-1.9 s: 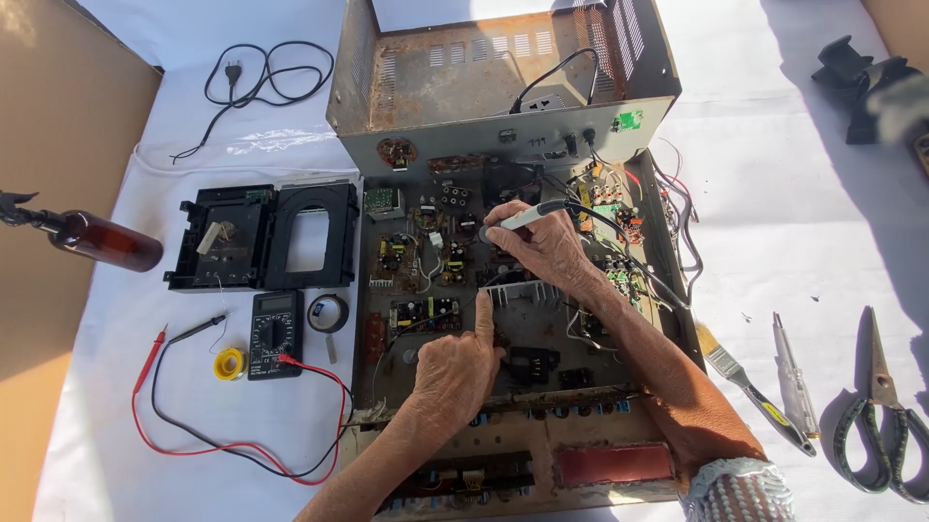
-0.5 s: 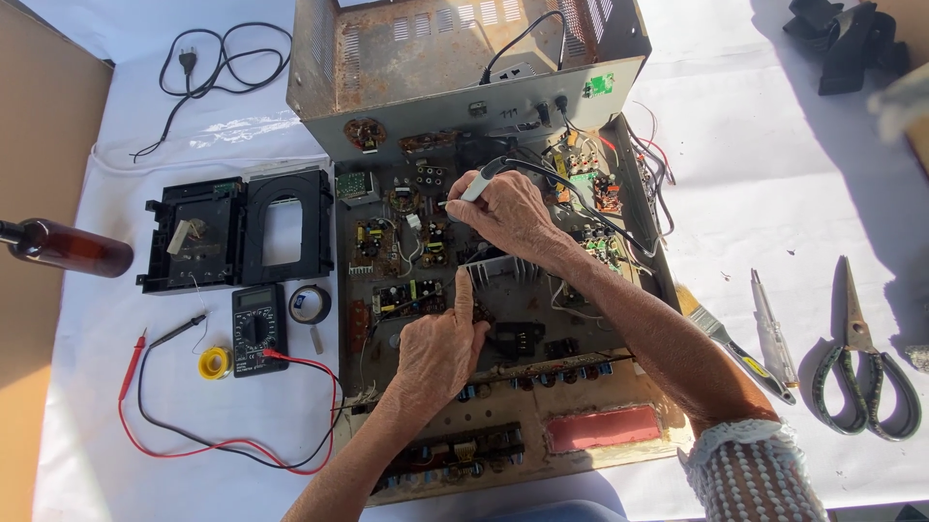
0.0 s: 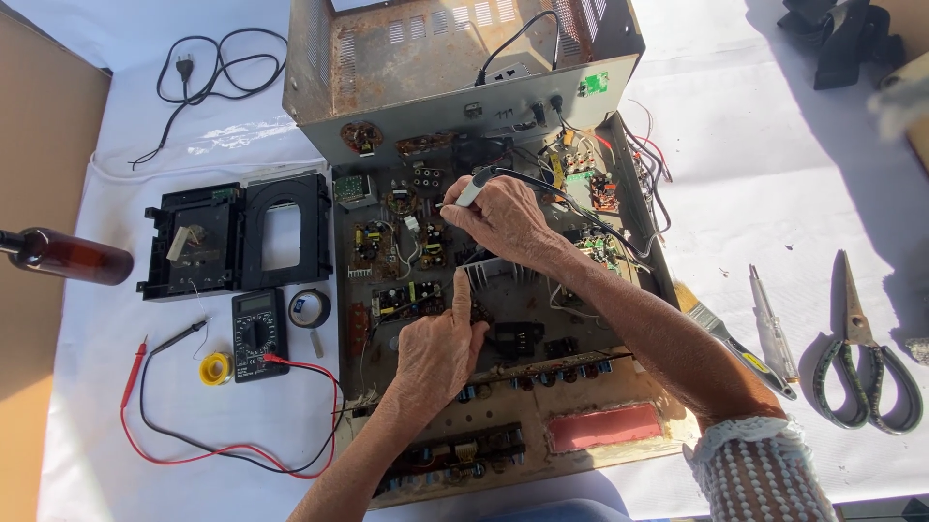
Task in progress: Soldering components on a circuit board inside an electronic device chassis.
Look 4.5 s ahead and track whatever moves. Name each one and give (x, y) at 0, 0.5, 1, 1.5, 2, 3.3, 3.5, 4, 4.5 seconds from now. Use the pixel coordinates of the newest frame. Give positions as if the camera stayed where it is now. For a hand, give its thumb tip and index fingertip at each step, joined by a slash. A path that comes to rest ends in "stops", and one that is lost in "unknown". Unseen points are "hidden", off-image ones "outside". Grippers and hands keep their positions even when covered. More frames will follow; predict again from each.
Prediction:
white-handled soldering iron: (464, 199) (451, 205) (424, 199) (429, 198) (431, 177) (429, 180) (426, 187) (426, 181) (420, 190)
right hand: (447, 206)/(451, 210) (440, 216)/(443, 219) (399, 200)/(430, 215) (420, 202)/(426, 215) (422, 184)/(433, 194) (417, 185)/(431, 201) (417, 193)/(433, 202) (413, 190)/(430, 204) (409, 196)/(431, 215)

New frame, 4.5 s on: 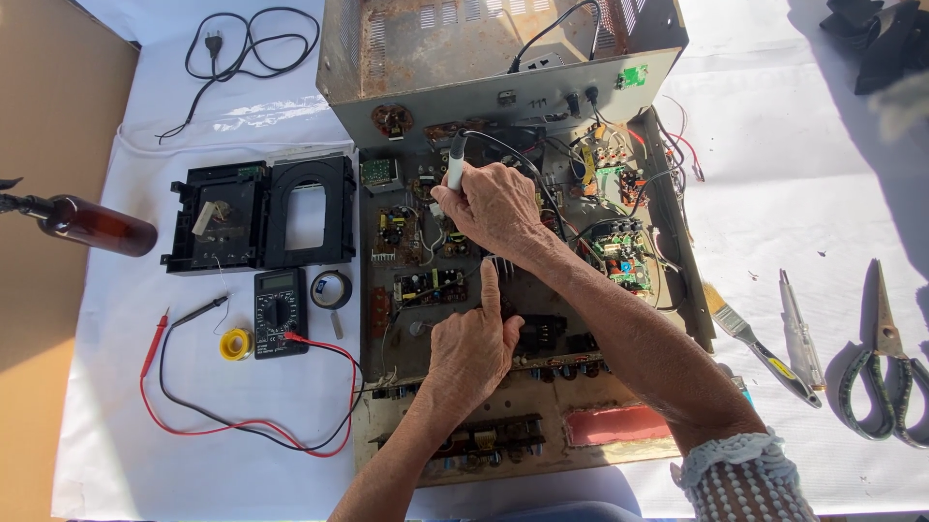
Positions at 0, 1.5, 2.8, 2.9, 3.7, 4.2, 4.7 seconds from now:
white-handled soldering iron: (454, 177) (438, 207) (435, 213) (435, 213) (427, 230) stops
left hand: (518, 319)/(487, 270) (521, 316)/(484, 293) (519, 317)/(485, 277) stops
right hand: (444, 182)/(462, 203) (429, 218)/(452, 224) (437, 223)/(460, 236) (436, 223)/(457, 234) (423, 235)/(451, 248) stops

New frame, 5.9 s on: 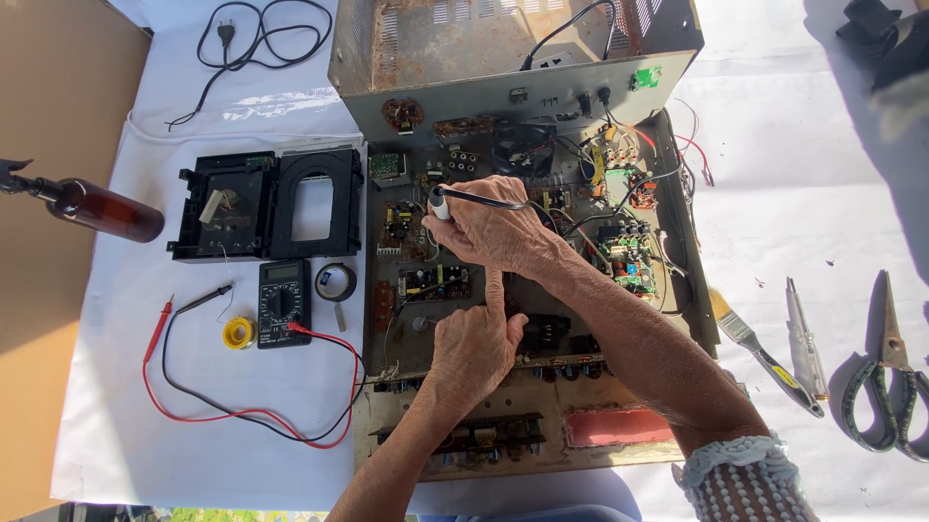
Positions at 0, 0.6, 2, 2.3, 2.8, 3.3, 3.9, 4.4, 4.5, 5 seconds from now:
white-handled soldering iron: (441, 210) (445, 209) (440, 218) (437, 219) (434, 223) (435, 222) (435, 223) stops
left hand: (526, 314)/(490, 280) (525, 314)/(490, 278) (523, 314)/(491, 270) (524, 315)/(491, 273) (524, 314)/(491, 276) (525, 313)/(493, 279) (523, 316)/(493, 275) (532, 314)/(500, 279) (540, 312)/(502, 279) (552, 321)/(502, 272)
right hand: (435, 214)/(458, 226) (442, 216)/(470, 234) (433, 223)/(464, 240) (432, 226)/(460, 240) (431, 229)/(457, 243) stops

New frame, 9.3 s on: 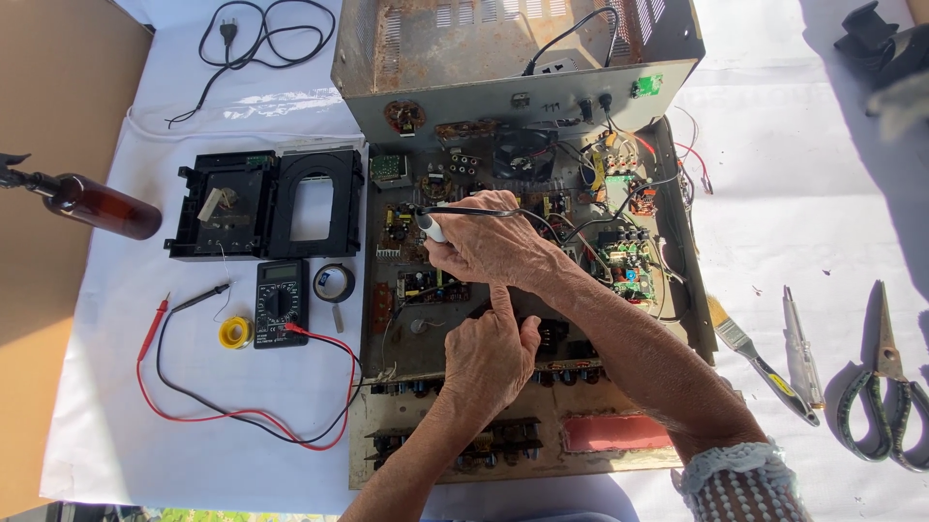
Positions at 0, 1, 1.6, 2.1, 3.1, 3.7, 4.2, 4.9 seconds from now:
white-handled soldering iron: (434, 232) (433, 234) (434, 228) (437, 231) (440, 218) (435, 219) (433, 220) (430, 188)
left hand: (532, 320)/(492, 274) (533, 321)/(494, 280) (532, 322)/(492, 282) (532, 321)/(493, 281) (533, 320)/(495, 276) (532, 319)/(494, 274) (520, 320)/(493, 277) (408, 311)/(407, 271)
right hand: (432, 238)/(463, 249) (431, 248)/(459, 249) (436, 251)/(457, 242) (426, 260)/(455, 253) (427, 229)/(456, 243) (426, 230)/(454, 245) (427, 227)/(453, 243) (429, 202)/(450, 220)

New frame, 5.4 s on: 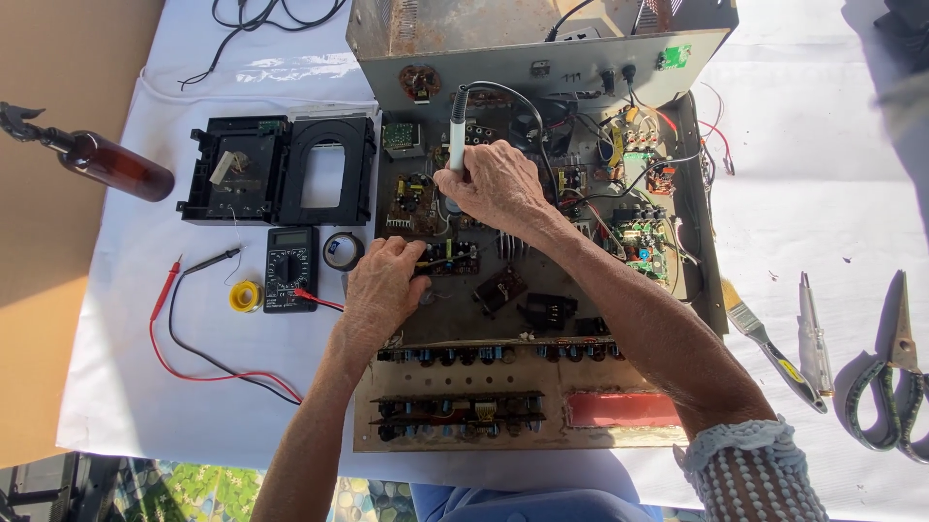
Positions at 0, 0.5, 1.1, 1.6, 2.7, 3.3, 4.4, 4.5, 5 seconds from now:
white-handled soldering iron: (456, 157) (451, 172) (429, 221) (435, 209) stops
left hand: (421, 283)/(422, 248) (431, 279)/(427, 245) (430, 279)/(427, 249) (433, 274)/(429, 248) (426, 260)/(425, 252) (422, 261)/(425, 248) (437, 270)/(426, 249) (435, 272)/(425, 251) (440, 280)/(435, 272)
right hand: (450, 174)/(464, 186) (448, 181)/(467, 201) (430, 229)/(450, 231) (435, 220)/(464, 225) (438, 216)/(471, 224) (436, 217)/(467, 225) stops

